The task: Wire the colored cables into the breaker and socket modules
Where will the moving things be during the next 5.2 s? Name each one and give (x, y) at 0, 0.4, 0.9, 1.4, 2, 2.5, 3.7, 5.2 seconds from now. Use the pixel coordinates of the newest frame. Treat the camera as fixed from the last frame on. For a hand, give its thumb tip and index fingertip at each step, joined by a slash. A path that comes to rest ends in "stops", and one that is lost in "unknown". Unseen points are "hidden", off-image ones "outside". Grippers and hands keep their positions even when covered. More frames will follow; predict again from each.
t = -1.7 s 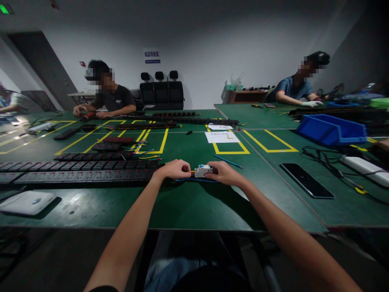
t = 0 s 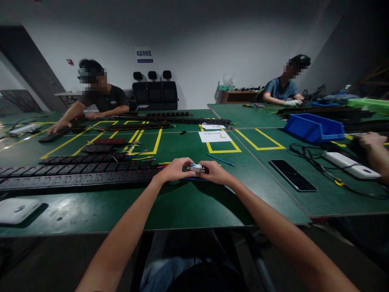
short blue wire: (221, 160) (221, 160) (221, 160) (218, 158) (225, 150) (225, 146) (227, 146) (225, 151)
right hand: (197, 174)/(200, 174) (209, 153)/(207, 153) (224, 152)/(222, 151) (216, 157)/(217, 157) (220, 145)/(220, 148) (217, 146)/(217, 144) (217, 146)/(222, 150) (216, 149)/(221, 152)

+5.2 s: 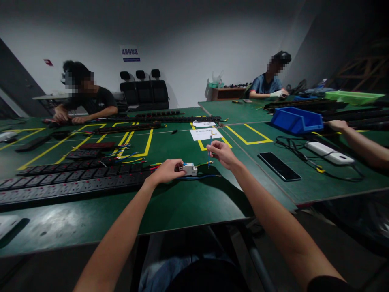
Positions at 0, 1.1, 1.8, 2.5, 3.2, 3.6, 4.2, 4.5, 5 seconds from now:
short blue wire: (211, 148) (207, 170) stops
right hand: (206, 147)/(211, 149) (208, 174)/(209, 172) (209, 174)/(210, 171) (207, 175)/(208, 172) (206, 173)/(206, 171) (204, 172)/(205, 171) stops

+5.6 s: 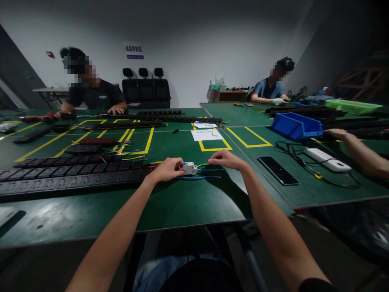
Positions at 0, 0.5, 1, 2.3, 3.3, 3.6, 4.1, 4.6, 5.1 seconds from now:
right hand: (208, 162)/(210, 165) (203, 171)/(201, 172) stops

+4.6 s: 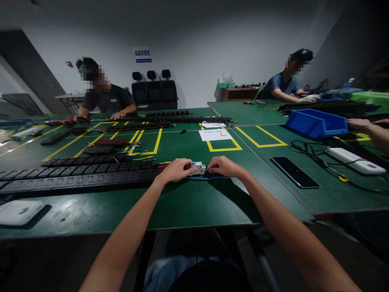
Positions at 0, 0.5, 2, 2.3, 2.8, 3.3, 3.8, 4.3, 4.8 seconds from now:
left hand: (197, 169)/(191, 171) (197, 170)/(191, 171) (194, 161)/(193, 166) (195, 164)/(194, 165) (197, 171)/(194, 166) (197, 170)/(193, 168) stops
right hand: (209, 171)/(207, 172) (210, 170)/(208, 172) (205, 170)/(204, 168) (221, 150)/(222, 156) (218, 165)/(219, 164) (218, 153)/(221, 163) (217, 161)/(224, 167) (217, 158)/(225, 165) (219, 158)/(223, 161)

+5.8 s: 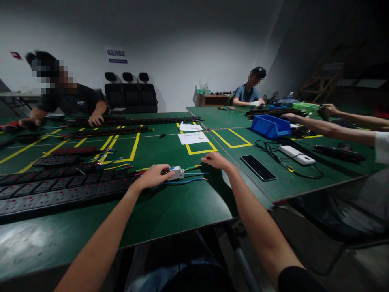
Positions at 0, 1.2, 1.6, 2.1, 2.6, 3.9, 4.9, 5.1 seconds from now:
white circuit breaker: (176, 173) (177, 174) (177, 175) (178, 175) (176, 175) (147, 184) (122, 187) (121, 190)
short blue wire: (196, 174) (196, 174) (196, 174) (196, 174) (196, 174) (173, 184) (150, 186) (150, 188)
long grey-faced socket strip with wires: (65, 200) (65, 200) (65, 200) (65, 200) (65, 200) outside outside outside
left hand: (175, 173)/(171, 176) (175, 174)/(171, 178) (176, 180)/(173, 175) (174, 180)/(172, 176) (172, 180)/(169, 179) (140, 189)/(139, 189) (113, 192)/(116, 191) (111, 193)/(113, 192)
right hand: (199, 159)/(208, 165) (199, 167)/(204, 168) stops

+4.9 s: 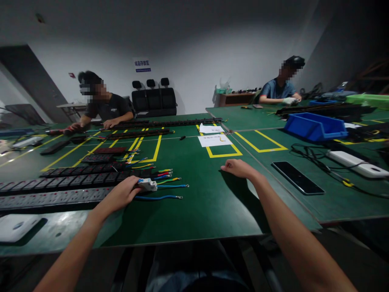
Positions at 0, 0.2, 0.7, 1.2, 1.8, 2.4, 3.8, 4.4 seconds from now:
white circuit breaker: (147, 185) (146, 187) (140, 187) (135, 187) stops
short blue wire: (172, 186) (171, 188) (167, 189) (160, 189) stops
long grey-faced socket strip with wires: (53, 200) (37, 204) (14, 207) (24, 205) (16, 206) stops
long black socket module strip with wires: (77, 180) (77, 180) (77, 180) (77, 180) (77, 180) (56, 185) (75, 185) (82, 186)
left hand: (140, 189)/(142, 188) (138, 189)/(140, 188) (132, 190)/(135, 188) (128, 191)/(130, 188) (138, 172)/(142, 170) (143, 181)/(149, 169) (188, 173)/(182, 166) (188, 169)/(182, 166)
right hand: (221, 168)/(226, 171) (221, 168)/(227, 171) (221, 169)/(227, 172) (221, 169)/(227, 172) (221, 169)/(227, 172) (220, 169)/(225, 172) (218, 166)/(225, 173) (204, 171)/(205, 169)

